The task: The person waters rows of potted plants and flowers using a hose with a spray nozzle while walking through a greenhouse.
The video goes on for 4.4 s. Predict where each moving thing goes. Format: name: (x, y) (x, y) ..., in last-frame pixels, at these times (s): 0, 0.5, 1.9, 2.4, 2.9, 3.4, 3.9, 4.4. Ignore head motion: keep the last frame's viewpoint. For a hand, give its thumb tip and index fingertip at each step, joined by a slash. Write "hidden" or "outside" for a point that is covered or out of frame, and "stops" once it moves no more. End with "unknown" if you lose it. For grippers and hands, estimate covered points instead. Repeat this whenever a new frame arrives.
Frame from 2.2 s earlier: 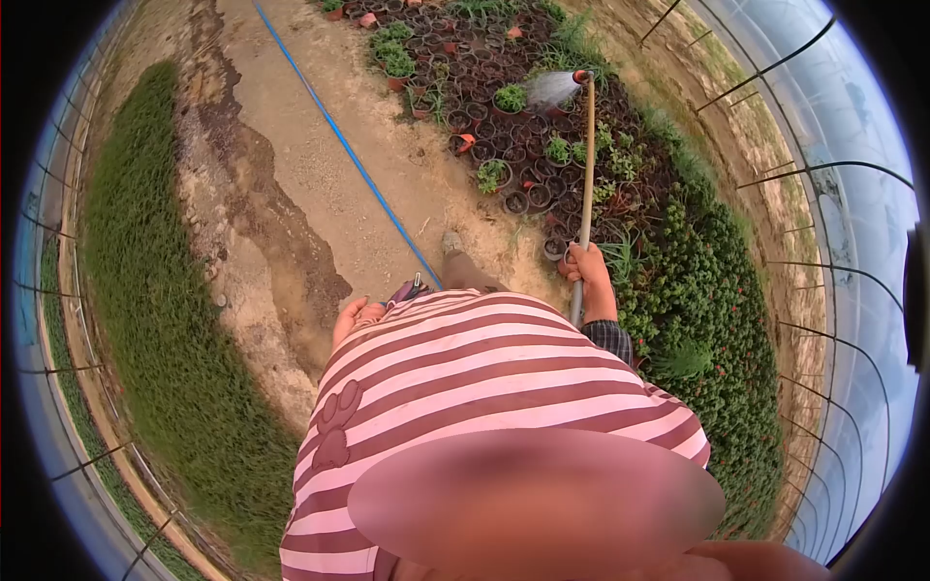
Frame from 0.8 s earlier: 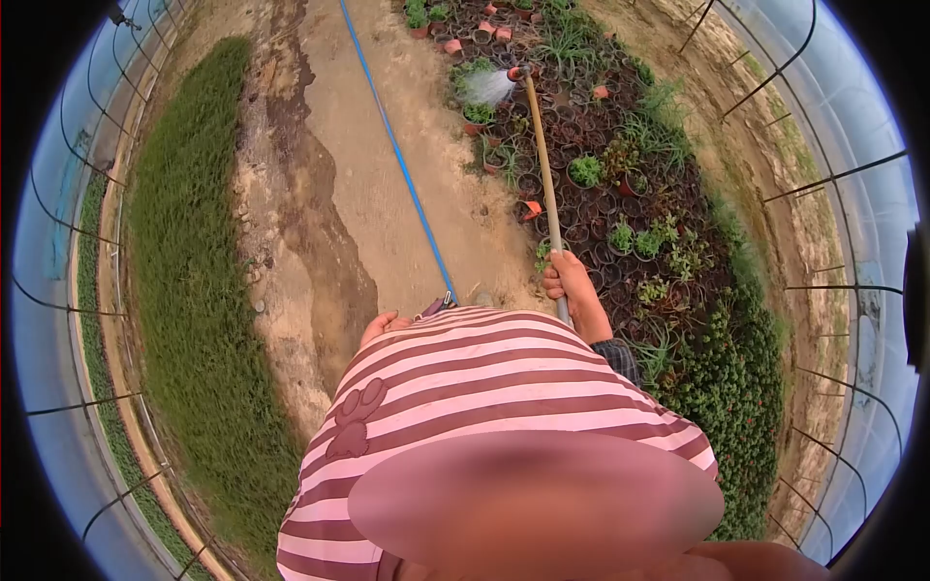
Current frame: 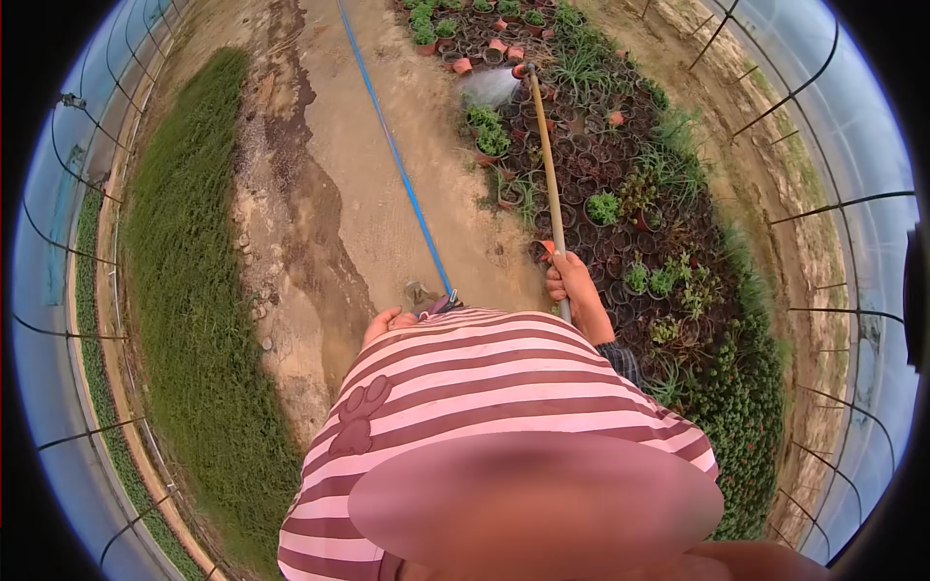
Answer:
beige watering hose wand with orange spray nozzle: (551, 177) (463, 137) (491, 91) (602, 53) (613, 32) outside outside outside
left hand: (399, 308)/(394, 319) (324, 249)/(318, 258) (325, 189)/(318, 195) (354, 124)/(350, 129) (369, 97)/(370, 101) (355, 77)/(360, 79) (329, 51)/(331, 56) (334, 37)/(334, 44)
right hand: (556, 254)/(557, 261) (470, 206)/(472, 212) (486, 136)/(484, 143) (582, 83)/(580, 89) (595, 59)/(592, 64) (542, 22)/(539, 27) (475, 14)/(476, 19) (484, 6)/(490, 13)

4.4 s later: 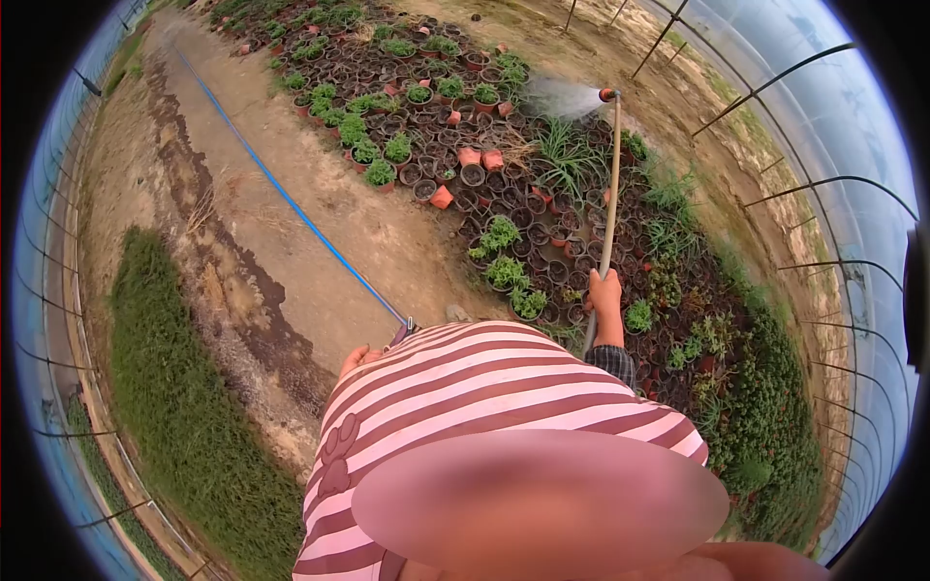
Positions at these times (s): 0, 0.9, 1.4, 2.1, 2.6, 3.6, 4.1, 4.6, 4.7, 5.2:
beige watering hose wand with orange spray nozzle: (612, 208) (560, 163) (542, 154) (550, 145) (591, 131) (565, 99) (561, 100) (537, 80) stops
left hand: (372, 353)/(367, 348) (373, 328)/(366, 325) (367, 322)/(360, 323) (367, 314)/(361, 318) (369, 315)/(364, 315) (376, 304)/(384, 305) stops
right hand: (594, 271)/(600, 276) (556, 228)/(561, 232) (542, 214)/(548, 219) (553, 205)/(559, 208) (583, 187)/(586, 191) (565, 165)/(570, 171) (562, 158)/(568, 162) (545, 143)/(548, 147) stops

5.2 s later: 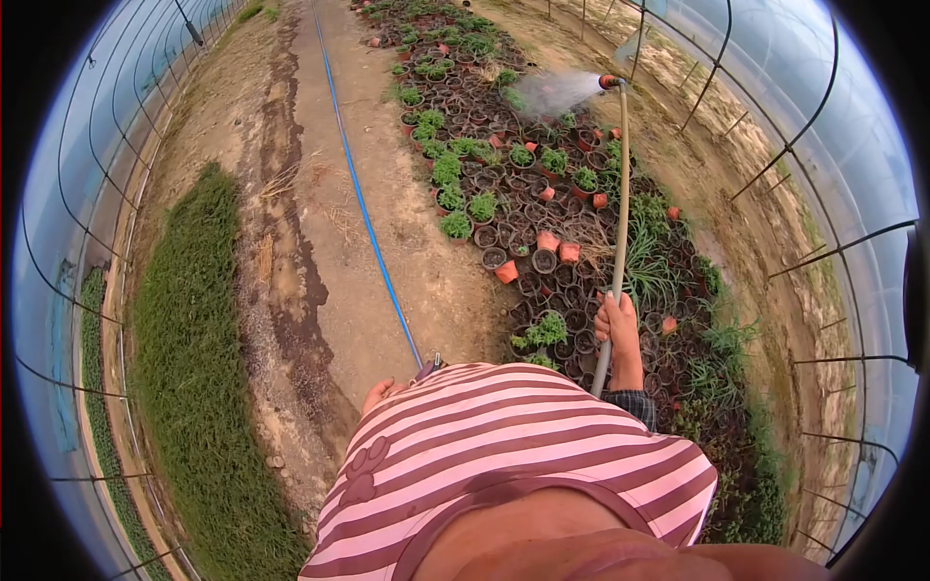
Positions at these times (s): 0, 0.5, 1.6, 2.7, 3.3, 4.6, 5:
beige watering hose wand with orange spray nozzle: (623, 221) (633, 226) (647, 241) (592, 258) (602, 268) (443, 238) (403, 226)
left hand: (391, 382)/(400, 381) (391, 380)/(398, 380) (394, 377)/(401, 383) (387, 384)/(397, 387) (389, 383)/(388, 397) (287, 383)/(286, 391) (283, 373)/(282, 379)
right hand: (610, 294)/(610, 303) (621, 294)/(616, 295) (629, 302)/(630, 308) (589, 316)/(588, 319) (592, 318)/(595, 323) (442, 303)/(445, 304) (411, 291)/(415, 295)

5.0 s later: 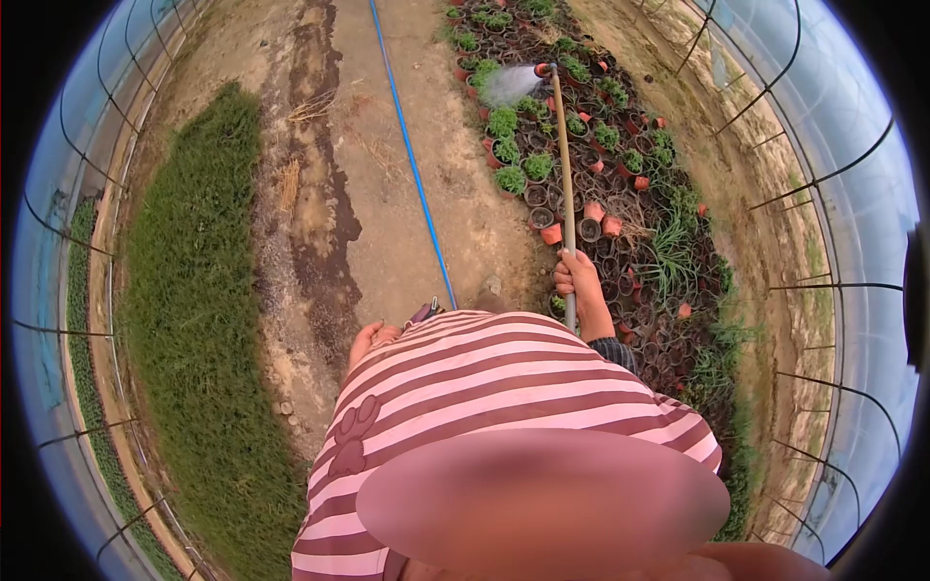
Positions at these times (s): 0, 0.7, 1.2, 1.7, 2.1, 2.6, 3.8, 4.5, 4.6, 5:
beige watering hose wand with orange spray nozzle: (567, 186) (549, 212) (540, 236) (541, 257) (558, 248) (548, 248) (538, 247) (572, 172) (572, 161) (567, 111)
left hand: (376, 323)/(377, 331) (374, 321)/(372, 331) (376, 331)/(372, 343) (376, 335)/(372, 345) (374, 331)/(372, 341) (373, 328)/(368, 340) (369, 323)/(365, 333) (377, 286)/(371, 296) (384, 272)/(377, 281) (406, 205)/(407, 212)
right hand: (565, 252)/(566, 256) (550, 264)/(552, 268) (542, 294)/(541, 298) (542, 316)/(546, 322) (552, 309)/(554, 315) (545, 311)/(548, 315) (535, 317)/(543, 321) (558, 240)/(564, 246) (560, 228)/(565, 233) (564, 169)/(571, 172)

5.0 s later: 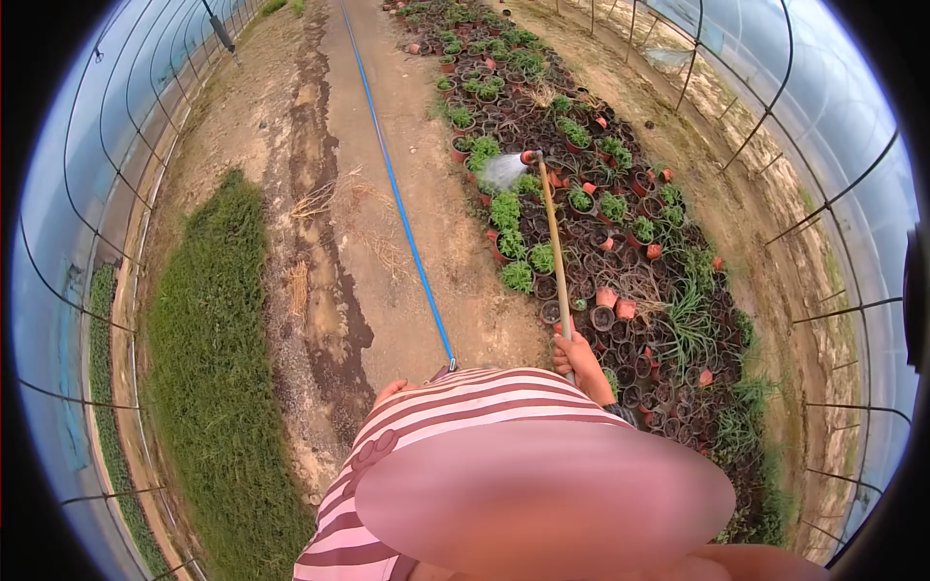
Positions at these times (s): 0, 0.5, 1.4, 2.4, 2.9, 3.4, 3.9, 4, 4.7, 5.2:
beige watering hose wand with orange spray nozzle: (558, 261) (560, 209) (449, 152) (456, 96) (511, 85) (492, 61) (476, 57) (481, 61) (498, 71) (487, 47)
left hand: (399, 379)/(399, 387) (405, 339)/(409, 343) (328, 241)/(332, 242) (344, 173)/(347, 173) (366, 132)/(367, 132) (361, 108)/(361, 107) (341, 86)/(337, 86) (341, 83)/(338, 83) (363, 64)/(363, 64) (379, 48)/(380, 48)
right hand: (556, 336)/(563, 338) (557, 284)/(564, 287) (440, 206)/(447, 209) (446, 130)/(448, 132) (492, 107)/(496, 111) (474, 81)/(476, 84) (453, 76)/(455, 79) (454, 81)/(457, 85) (463, 87)/(468, 94) (459, 58)/(461, 63)

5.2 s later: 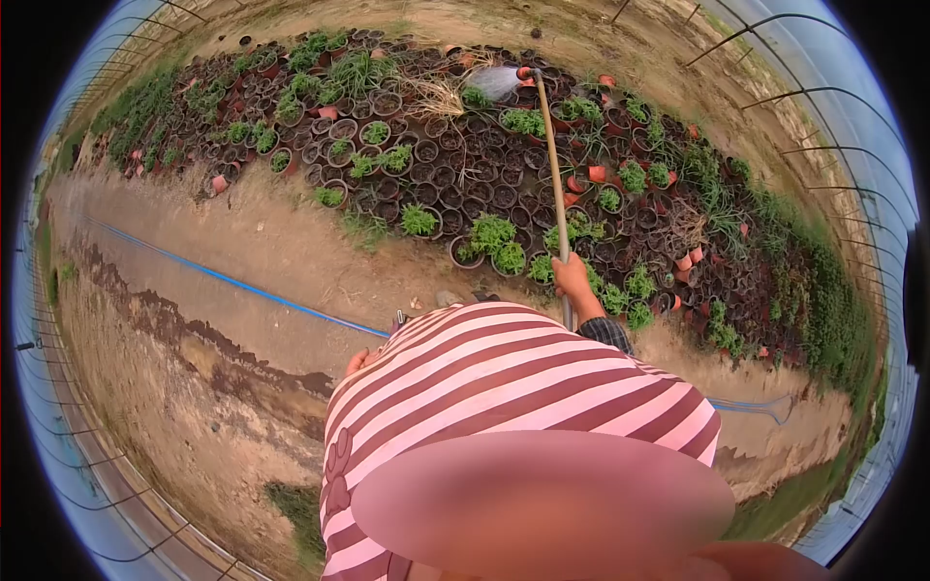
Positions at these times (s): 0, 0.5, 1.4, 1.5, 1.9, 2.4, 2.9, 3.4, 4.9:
beige watering hose wand with orange spray nozzle: (558, 192) (537, 180) (401, 177) (397, 176) (396, 202) (323, 230) (337, 240) (372, 252) (368, 303)
left hand: (362, 344)/(371, 345) (344, 343)/(355, 341) (335, 363)/(344, 363) (340, 364)/(345, 364) (318, 374)/(326, 372) (294, 395)/(297, 403) (293, 398)/(294, 408) (292, 398)/(294, 407) (282, 412)/(282, 422)
right hand: (555, 258)/(561, 261) (532, 244)/(545, 244) (449, 252)/(463, 246) (445, 250)/(456, 244) (438, 270)/(450, 257) (371, 277)/(375, 287) (376, 287)/(385, 294) (404, 302)/(412, 306) (407, 365)/(420, 377)

